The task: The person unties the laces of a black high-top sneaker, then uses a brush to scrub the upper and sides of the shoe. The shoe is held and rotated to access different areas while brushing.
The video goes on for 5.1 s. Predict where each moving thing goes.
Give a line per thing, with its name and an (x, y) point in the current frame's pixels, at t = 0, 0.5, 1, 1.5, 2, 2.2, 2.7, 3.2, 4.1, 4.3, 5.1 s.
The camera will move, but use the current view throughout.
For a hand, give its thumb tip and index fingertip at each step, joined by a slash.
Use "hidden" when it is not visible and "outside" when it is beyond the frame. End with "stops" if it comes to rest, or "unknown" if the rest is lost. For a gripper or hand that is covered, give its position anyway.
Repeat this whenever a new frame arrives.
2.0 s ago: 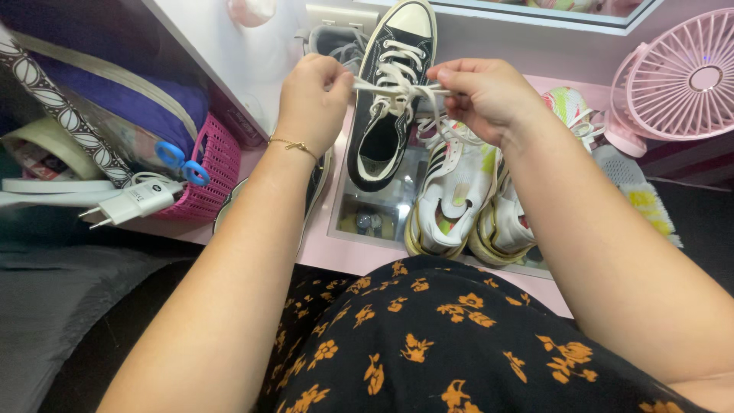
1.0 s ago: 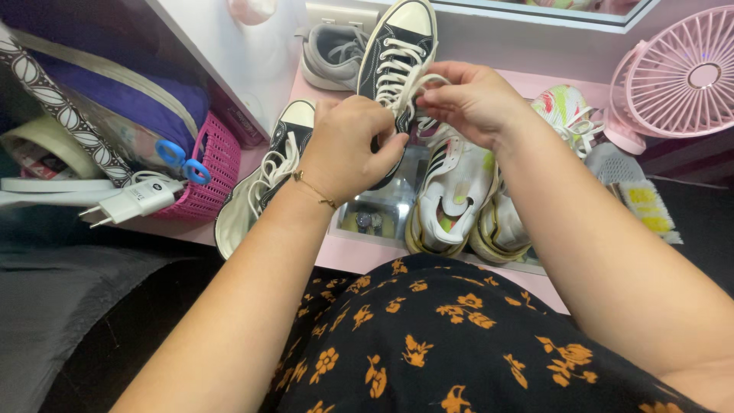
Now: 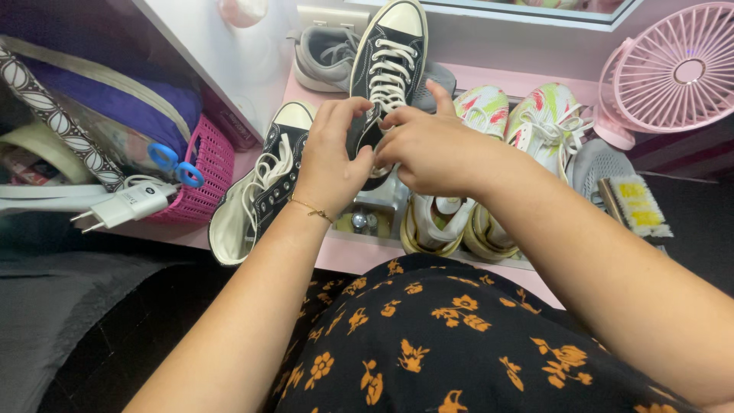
black high-top sneaker: (385, 83) (381, 82) (382, 84) (384, 89) (379, 95) (381, 99) (379, 92) (369, 132) (376, 115) (377, 116) (379, 91)
wooden scrub brush with white and yellow bristles: (634, 205) (615, 203) (642, 165) (464, 82) (422, 90) (450, 108) (342, 135) (367, 114) (394, 93) (405, 85) (377, 119)
left hand: (366, 147)/(368, 103) (377, 143)/(375, 123) (382, 157)/(373, 128) (380, 156)/(368, 141) (355, 165)/(360, 136) (355, 170)/(361, 132) (369, 191)/(380, 147) (370, 190)/(382, 151) (370, 193)/(384, 155) (370, 190)/(384, 152) (374, 188)/(387, 151)
right hand: (405, 162)/(378, 164) (608, 187)/(645, 145) (617, 180)/(656, 170) (439, 94)/(459, 59) (409, 127)/(431, 82) (442, 107)/(456, 90) (382, 147)/(361, 121) (401, 131)/(379, 107) (413, 120)/(402, 90) (418, 114)/(416, 81) (413, 129)/(405, 102)

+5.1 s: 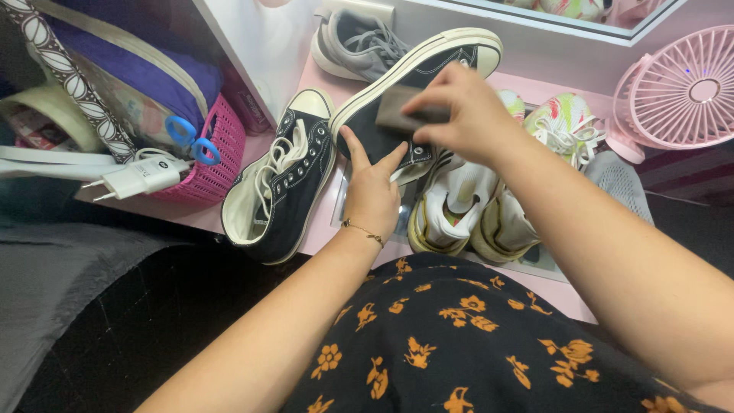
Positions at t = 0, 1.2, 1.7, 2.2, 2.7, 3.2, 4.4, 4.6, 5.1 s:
black high-top sneaker: (404, 83) (398, 111) (403, 87) (404, 90) (406, 105) (414, 105) (419, 132) (431, 130) (430, 127)
wooden scrub brush with white and yellow bristles: (404, 109) (429, 74) (378, 120) (384, 118) (513, 53) (497, 88) (501, 80) (536, 69) (490, 106)
left hand: (388, 180)/(405, 145) (387, 181)/(405, 148) (388, 181)/(407, 146) (390, 179)/(407, 144) (418, 184)/(405, 139) (362, 111)/(351, 82) (391, 132)/(396, 124) (406, 130)/(410, 126) (406, 122)/(409, 109)
right hand: (434, 125)/(429, 96) (460, 92)/(434, 70) (425, 118)/(396, 101) (433, 117)/(404, 102) (538, 52)/(517, 35) (520, 81)/(488, 80) (525, 74)/(490, 76) (551, 57)/(542, 30) (471, 128)/(473, 84)

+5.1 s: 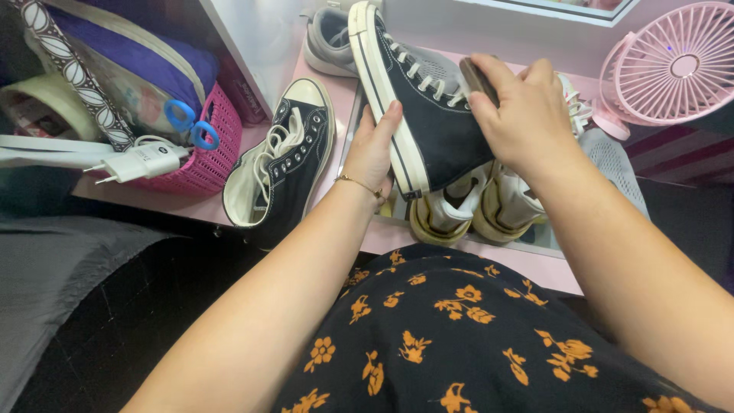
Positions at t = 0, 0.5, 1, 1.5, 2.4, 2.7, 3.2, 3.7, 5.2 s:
black high-top sneaker: (420, 109) (394, 87) (406, 102) (378, 99) (377, 246) (361, 233) (367, 253) (381, 261) (346, 165)
wooden scrub brush with white and yellow bristles: (477, 83) (420, 116) (480, 65) (409, 128) (414, 238) (351, 317) (405, 260) (455, 175) (450, 225)
left hand: (395, 105)/(398, 93) (389, 93)/(395, 80) (393, 103)/(377, 87) (383, 111)/(375, 86) (342, 233)/(362, 201) (324, 228)/(362, 227) (323, 221)/(366, 226) (331, 231)/(372, 242) (288, 155)/(292, 128)
right hand: (460, 105)/(460, 62) (445, 124)/(439, 78) (479, 89)/(488, 37) (437, 148)/(435, 97) (409, 257)/(400, 211) (399, 317)/(364, 290) (422, 287)/(387, 270) (439, 212)/(412, 183) (431, 252)/(430, 203)

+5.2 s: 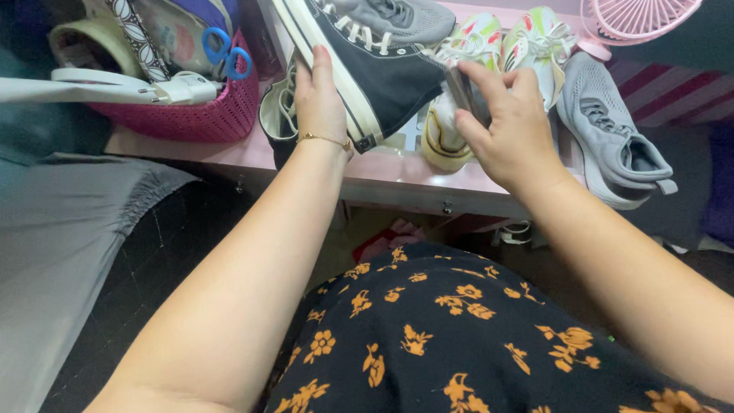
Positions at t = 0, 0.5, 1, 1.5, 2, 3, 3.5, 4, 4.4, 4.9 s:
black high-top sneaker: (365, 69) (361, 65) (386, 80) (365, 62) (380, 80) (379, 66) (387, 87) (383, 90) (379, 101) (408, 120)
wooden scrub brush with white and yellow bristles: (463, 94) (391, 99) (463, 82) (392, 96) (456, 89) (406, 98) (462, 93) (431, 56) (386, 78) (473, 27)
left hand: (314, 49)/(314, 37) (342, 68)/(328, 53) (350, 70)/(330, 54) (350, 68)/(332, 47) (338, 66)/(340, 56) (357, 66)/(347, 49) (355, 81)/(335, 58) (350, 84)/(339, 61) (360, 94)/(373, 75) (354, 110)/(384, 107)
right hand: (446, 126)/(446, 74) (417, 108)/(416, 57) (438, 100)/(437, 57) (421, 107)/(421, 62) (447, 113)/(449, 66) (428, 118)/(424, 71) (445, 111)/(456, 67) (429, 85)/(443, 32) (409, 85)/(421, 24) (439, 55)/outside

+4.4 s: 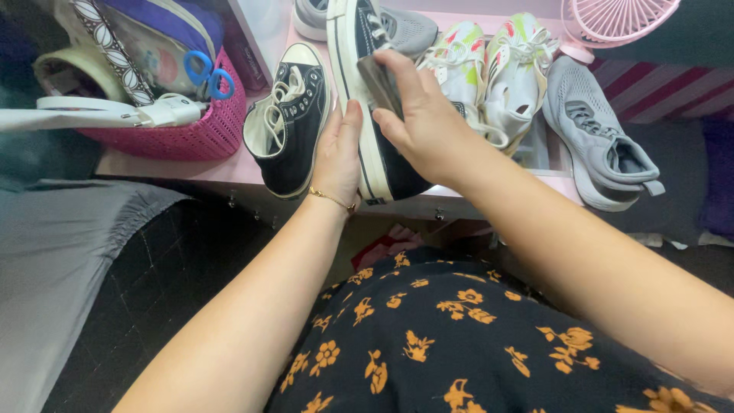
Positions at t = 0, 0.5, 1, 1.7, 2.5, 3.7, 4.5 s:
black high-top sneaker: (373, 109) (402, 127) (389, 140) (338, 130) (350, 120) (334, 124) (332, 118)
wooden scrub brush with white and yellow bristles: (378, 86) (463, 33) (481, 11) (475, 43) (493, 60) (428, 88) (413, 90)
left hand: (353, 103)/(366, 84) (348, 119)/(378, 115) (334, 137)/(380, 143) (305, 131)/(361, 133) (285, 150)/(312, 118) (314, 137)/(316, 139) (309, 136)/(316, 137)
right hand: (401, 92)/(411, 32) (431, 62)/outside (463, 39)/outside (501, 11)/(455, 35) (508, 23)/(464, 33) (423, 113)/(417, 74) (419, 117)/(408, 86)

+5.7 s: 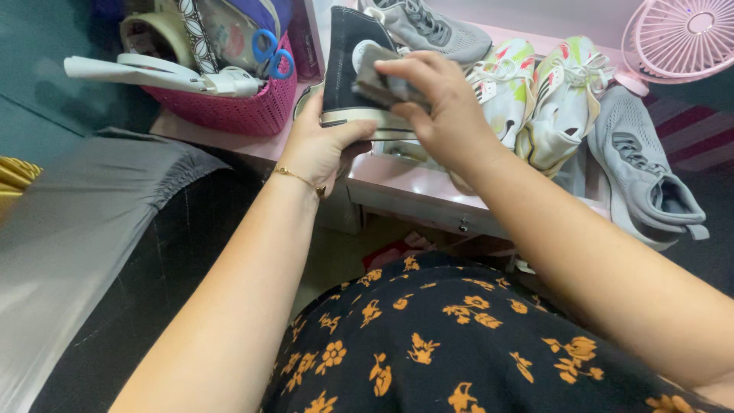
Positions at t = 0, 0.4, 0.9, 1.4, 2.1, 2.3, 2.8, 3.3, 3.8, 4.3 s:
black high-top sneaker: (358, 92) (378, 87) (365, 85) (357, 90) (384, 70) (363, 67) (377, 74) (374, 95) (363, 103) (362, 98)
wooden scrub brush with white and yellow bristles: (385, 78) (415, 61) (406, 75) (380, 55) outside (386, 29) (447, 72) (451, 68) (430, 104) (449, 84)
left hand: (372, 127)/(353, 82) (376, 122)/(356, 87) (368, 123)/(348, 91) (382, 122)/(349, 84) (385, 105)/(354, 68) (384, 102)/(356, 69) (378, 106)/(349, 75) (375, 124)/(347, 108) (368, 129)/(345, 118) (357, 129)/(335, 114)
right hand: (399, 108)/(384, 66) (413, 87)/(394, 44) (418, 107)/(414, 66) (414, 95)/(404, 54) (403, 27)/outside (400, 62)/(393, 9) (441, 92)/(440, 56) (445, 87)/(446, 53) (438, 119)/(433, 88) (451, 110)/(448, 73)

